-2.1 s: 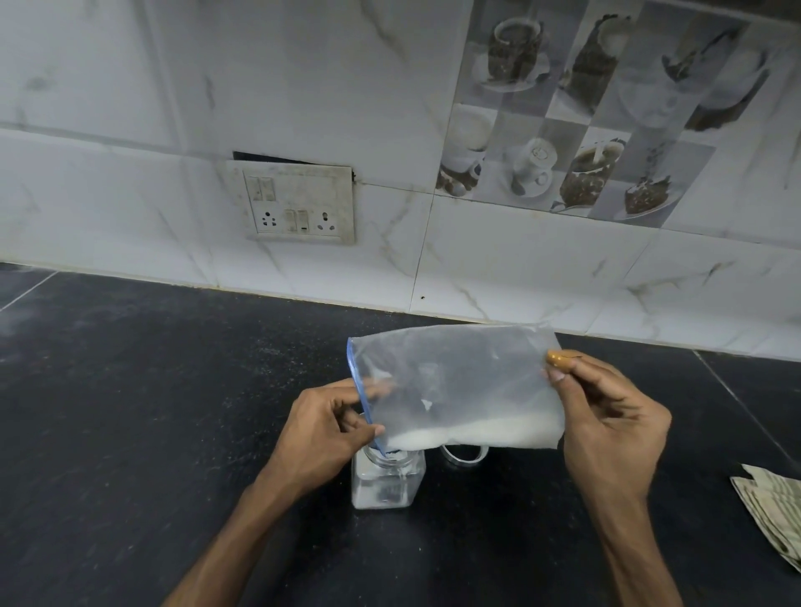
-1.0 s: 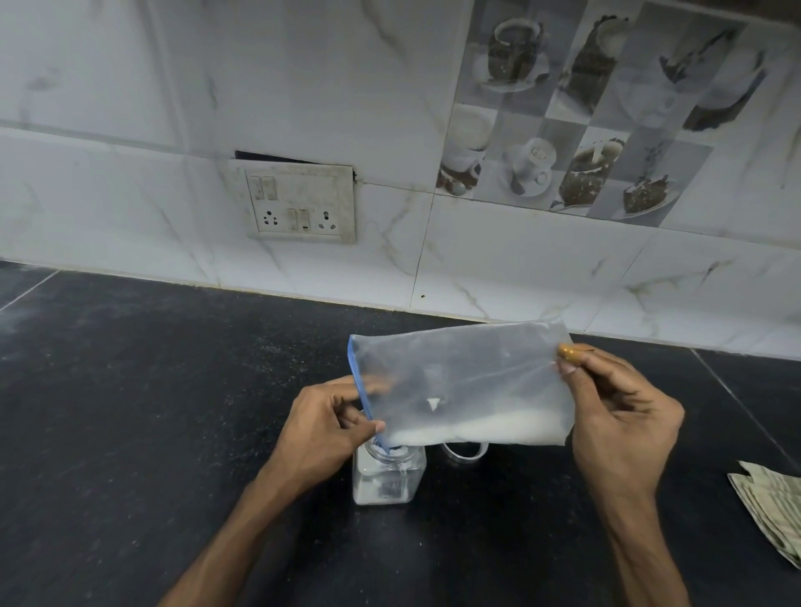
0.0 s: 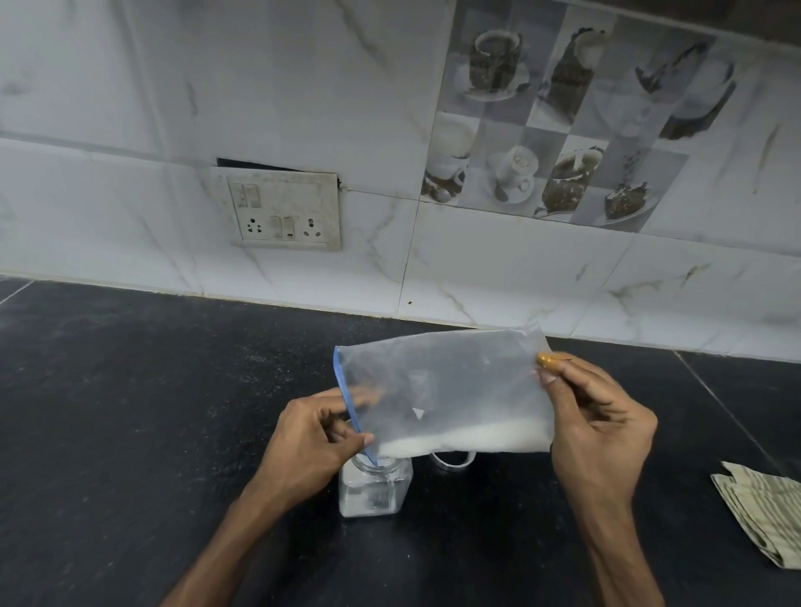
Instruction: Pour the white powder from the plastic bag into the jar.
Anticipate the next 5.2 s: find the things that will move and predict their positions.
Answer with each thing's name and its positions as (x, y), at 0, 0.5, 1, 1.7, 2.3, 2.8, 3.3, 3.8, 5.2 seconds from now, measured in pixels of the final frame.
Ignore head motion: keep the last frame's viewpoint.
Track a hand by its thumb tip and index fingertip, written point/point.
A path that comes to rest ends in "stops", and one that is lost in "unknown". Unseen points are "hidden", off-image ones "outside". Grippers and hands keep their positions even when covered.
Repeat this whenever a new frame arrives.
right hand: (541, 374)/(557, 349) (536, 379)/(549, 356) (540, 374)/(556, 351) (543, 375)/(557, 352) (543, 376)/(556, 351) (528, 402)/(565, 355) (528, 398)/(563, 367) (528, 394)/(577, 370) (526, 389)/(545, 392)

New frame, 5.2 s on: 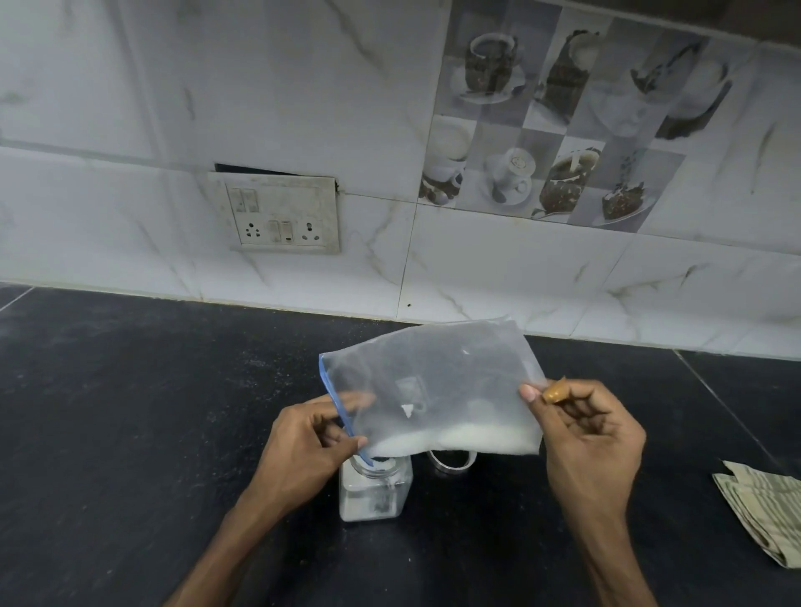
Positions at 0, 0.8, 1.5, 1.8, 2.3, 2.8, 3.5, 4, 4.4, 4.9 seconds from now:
right hand: (525, 391)/(544, 393) (524, 388)/(542, 388) (521, 389)/(538, 390) (524, 387)/(539, 389) (524, 389)/(536, 380) (528, 390)/(535, 372) (530, 389)/(540, 371) (524, 389)/(534, 370) (529, 388)/(539, 369) (529, 388)/(541, 371)

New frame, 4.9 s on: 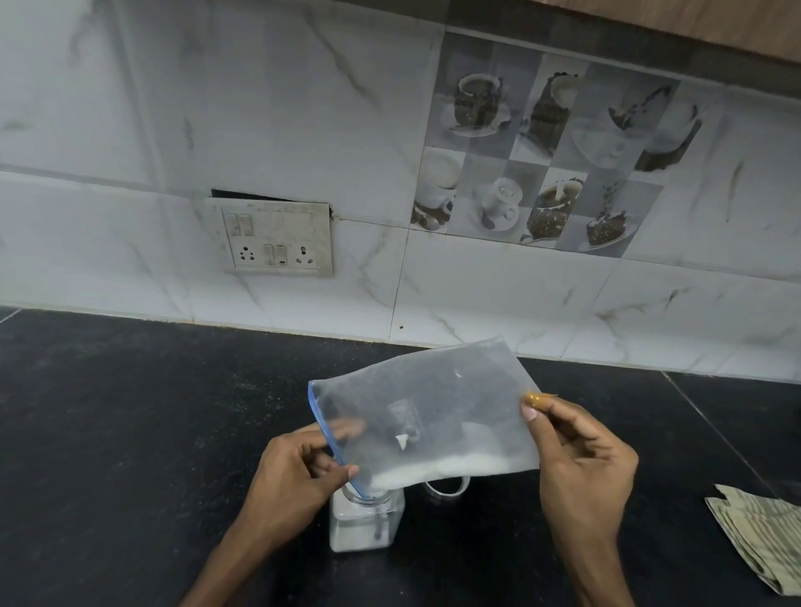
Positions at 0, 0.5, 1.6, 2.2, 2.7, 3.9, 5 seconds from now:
right hand: (519, 413)/(530, 396) (521, 411)/(529, 393) (520, 406)/(529, 389) (504, 415)/(546, 371) (503, 421)/(544, 387) (514, 420)/(542, 389) (514, 419)/(542, 393)

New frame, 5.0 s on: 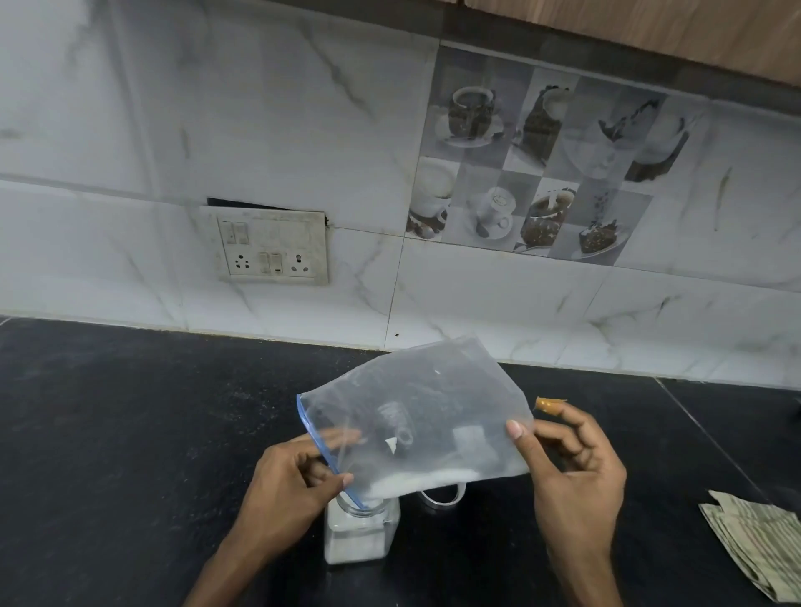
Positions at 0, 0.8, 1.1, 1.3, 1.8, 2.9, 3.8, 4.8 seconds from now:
clear plastic zip bag with blue seal: (417, 421) (417, 421) (413, 419) (413, 418) (416, 418) (414, 416) (409, 411) (404, 408)
right hand: (509, 428)/(536, 401) (509, 428)/(533, 406) (508, 428)/(531, 406) (506, 429)/(529, 406) (508, 425)/(531, 400) (506, 423)/(529, 398) (482, 442)/(506, 400) (471, 423)/(508, 396)

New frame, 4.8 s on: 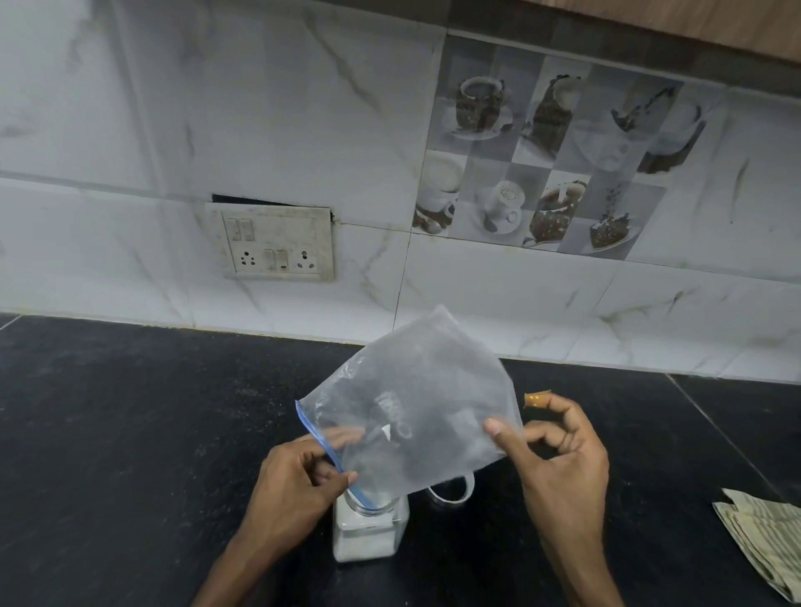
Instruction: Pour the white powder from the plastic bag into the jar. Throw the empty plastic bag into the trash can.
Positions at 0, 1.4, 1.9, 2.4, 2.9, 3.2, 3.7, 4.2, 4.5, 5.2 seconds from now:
clear plastic zip bag with blue seal: (413, 407) (410, 404) (411, 402) (409, 400) (407, 405) (412, 401) (421, 361) (413, 379) (375, 363) (371, 382)
left hand: (354, 477)/(366, 435) (355, 476)/(365, 435) (355, 477)/(365, 433) (358, 474)/(366, 430) (354, 475)/(362, 428) (356, 472)/(364, 429) (342, 378)/(348, 349) (347, 350)/(364, 329) (328, 346)/(322, 287) (296, 377)/(284, 349)
right hand: (482, 423)/(520, 395) (485, 424)/(518, 394) (482, 417)/(513, 393) (486, 419)/(515, 393) (478, 423)/(509, 393) (493, 419)/(524, 390) (478, 427)/(506, 398) (429, 431)/(469, 364) (430, 397)/(428, 388) (437, 395)/(462, 379)

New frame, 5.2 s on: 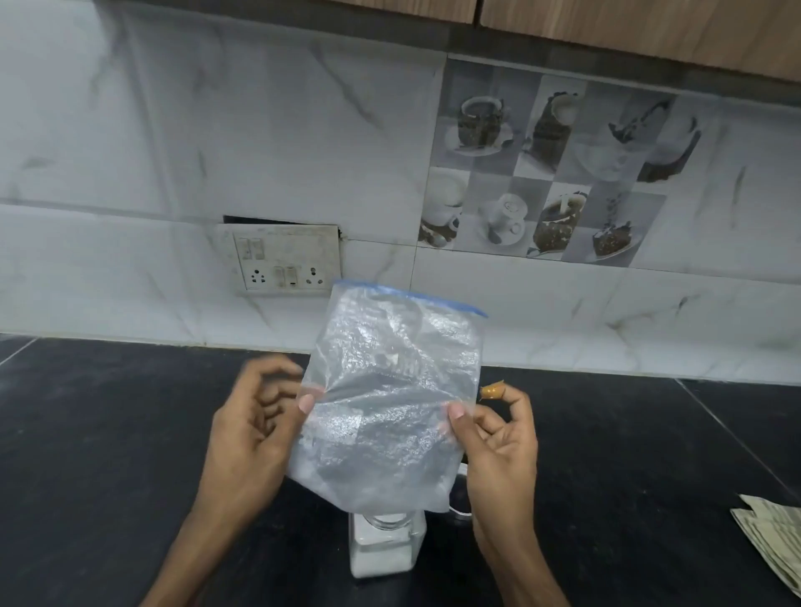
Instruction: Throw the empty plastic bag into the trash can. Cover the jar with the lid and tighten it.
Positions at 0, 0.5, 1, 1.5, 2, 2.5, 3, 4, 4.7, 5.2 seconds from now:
clear plastic zip bag with blue seal: (388, 395) (375, 442) (350, 447) (326, 499) outside outside outside hidden hidden hidden
square clear jar: (386, 542) (386, 542) (386, 542) (386, 542) (386, 542) (386, 542) (386, 542) (397, 518) (388, 505) (394, 510)
round metal jar lid: (461, 493) (461, 493) (461, 493) (461, 493) (461, 493) hidden hidden (460, 487) (404, 460) (391, 469)
left hand: (314, 393)/(302, 366) (312, 417)/(306, 415) (294, 407)/(257, 360) (262, 503)/(276, 508) outside outside outside (449, 534)/(412, 445) (429, 516)/(374, 424) (421, 525)/(370, 429)
right hand: (452, 407)/(476, 390) (425, 442)/(436, 423) (373, 425)/(372, 434) (361, 472)/(347, 485) outside outside outside (441, 509)/(464, 450) (372, 496)/(400, 444) (369, 498)/(393, 464)

